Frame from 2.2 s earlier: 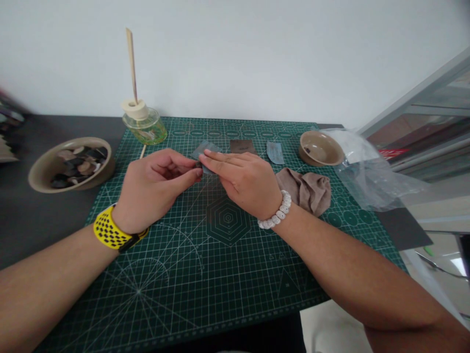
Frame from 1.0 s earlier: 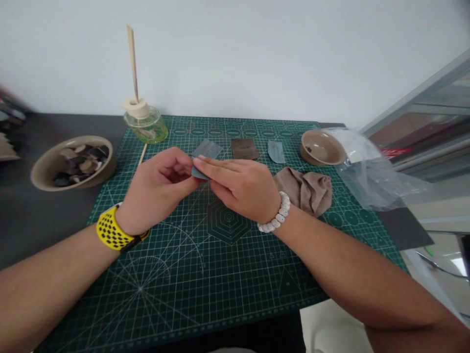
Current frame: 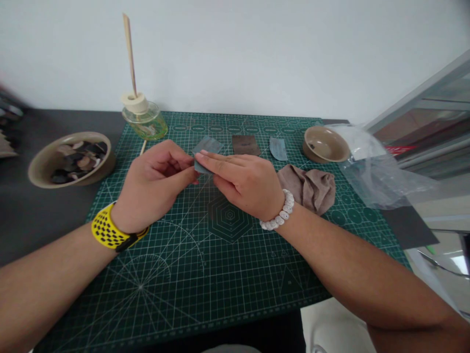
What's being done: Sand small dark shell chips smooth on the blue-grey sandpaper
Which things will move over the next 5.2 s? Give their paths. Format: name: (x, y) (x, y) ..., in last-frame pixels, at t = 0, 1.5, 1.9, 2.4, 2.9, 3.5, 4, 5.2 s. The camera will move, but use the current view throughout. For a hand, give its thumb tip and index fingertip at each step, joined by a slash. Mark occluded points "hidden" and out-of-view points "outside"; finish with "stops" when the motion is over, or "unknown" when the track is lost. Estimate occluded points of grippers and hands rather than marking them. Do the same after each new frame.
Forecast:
blue-grey sandpaper piece: (203, 167) (209, 158) (206, 164) (206, 164) (203, 164) (211, 158) (209, 162) (207, 164)

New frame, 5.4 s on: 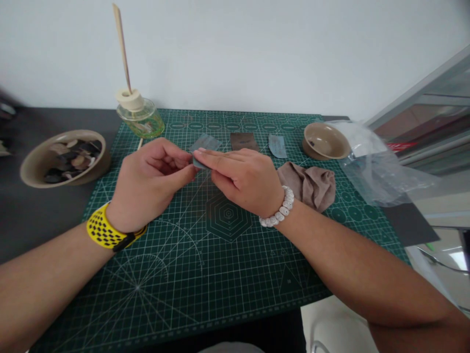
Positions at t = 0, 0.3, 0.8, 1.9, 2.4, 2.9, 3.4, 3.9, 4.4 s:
left hand: (197, 168)/(188, 167) (198, 165)/(186, 163) (194, 164)/(183, 156) (201, 167)/(192, 165) (198, 169)/(192, 166) (200, 166)/(191, 163) (199, 167)/(190, 165) (197, 168)/(189, 164) (198, 168)/(185, 164)

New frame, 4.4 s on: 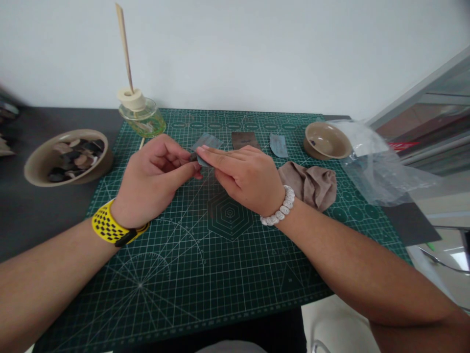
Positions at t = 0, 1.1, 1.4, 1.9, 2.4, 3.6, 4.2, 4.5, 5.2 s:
small dark shell chip: (194, 158) (195, 158) (196, 160) (195, 155) (194, 157) (197, 156) (195, 154) (197, 156) (202, 164)
blue-grey sandpaper piece: (205, 161) (209, 159) (204, 160) (207, 159) (204, 160) (210, 157) (214, 159) (218, 161) (219, 165)
left hand: (199, 168)/(187, 163) (203, 168)/(188, 161) (203, 168)/(193, 163) (203, 166)/(192, 159) (203, 169)/(191, 160) (202, 165)/(189, 160) (200, 162)/(189, 150) (203, 166)/(201, 152) (207, 172)/(203, 163)
right hand: (217, 164)/(189, 151) (218, 163)/(194, 148) (216, 165)/(188, 151) (218, 164)/(191, 148) (217, 164)/(188, 150) (220, 162)/(196, 148) (218, 162)/(196, 151) (217, 162)/(200, 154) (208, 167)/(202, 167)

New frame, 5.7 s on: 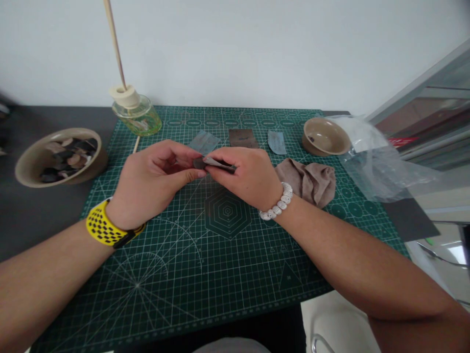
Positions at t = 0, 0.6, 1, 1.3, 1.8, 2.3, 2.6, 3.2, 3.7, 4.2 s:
right hand: (207, 167)/(202, 171) (203, 168)/(205, 174) (207, 165)/(206, 171) (208, 167)/(202, 171) (206, 168)/(209, 177) (206, 161)/(210, 168) (206, 166)/(203, 170) (206, 162)/(203, 164) stops

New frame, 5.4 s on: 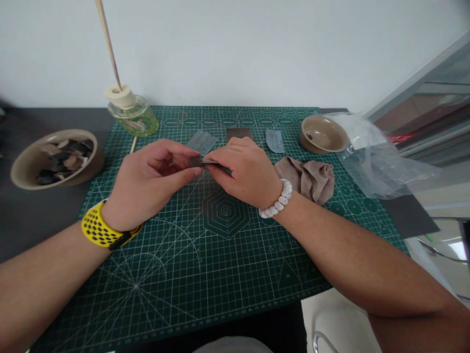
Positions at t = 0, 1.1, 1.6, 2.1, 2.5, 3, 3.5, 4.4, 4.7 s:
right hand: (205, 162)/(199, 167) (207, 162)/(209, 165) (207, 165)/(207, 167) (204, 165)/(205, 169) stops

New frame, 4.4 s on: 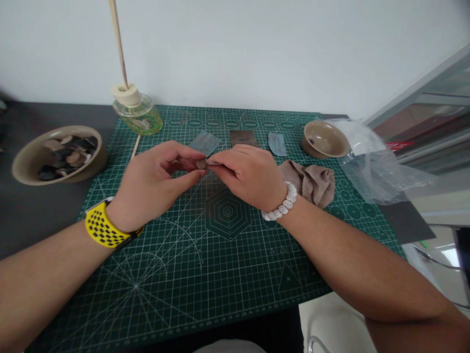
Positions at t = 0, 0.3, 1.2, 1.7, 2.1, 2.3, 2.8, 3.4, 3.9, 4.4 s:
small dark shell chip: (201, 165) (202, 164) (203, 165) (203, 166) (203, 167) (202, 167) (202, 164) (201, 165) (201, 165) (176, 147)
left hand: (203, 171)/(204, 163) (206, 171)/(205, 162) (207, 171)/(206, 163) (203, 172)/(203, 165) (205, 172)/(204, 166) (203, 172)/(202, 168) (204, 171)/(203, 164) (205, 173)/(203, 164) (204, 171)/(202, 166) (188, 153)/(179, 147)
right hand: (209, 164)/(203, 167) (210, 164)/(205, 166) (211, 164)/(205, 166) (210, 164)/(205, 166) (211, 166)/(204, 168) (209, 166)/(203, 170) (212, 164)/(204, 166) (215, 160)/(206, 161) (213, 163)/(199, 164) (208, 168)/(198, 150)

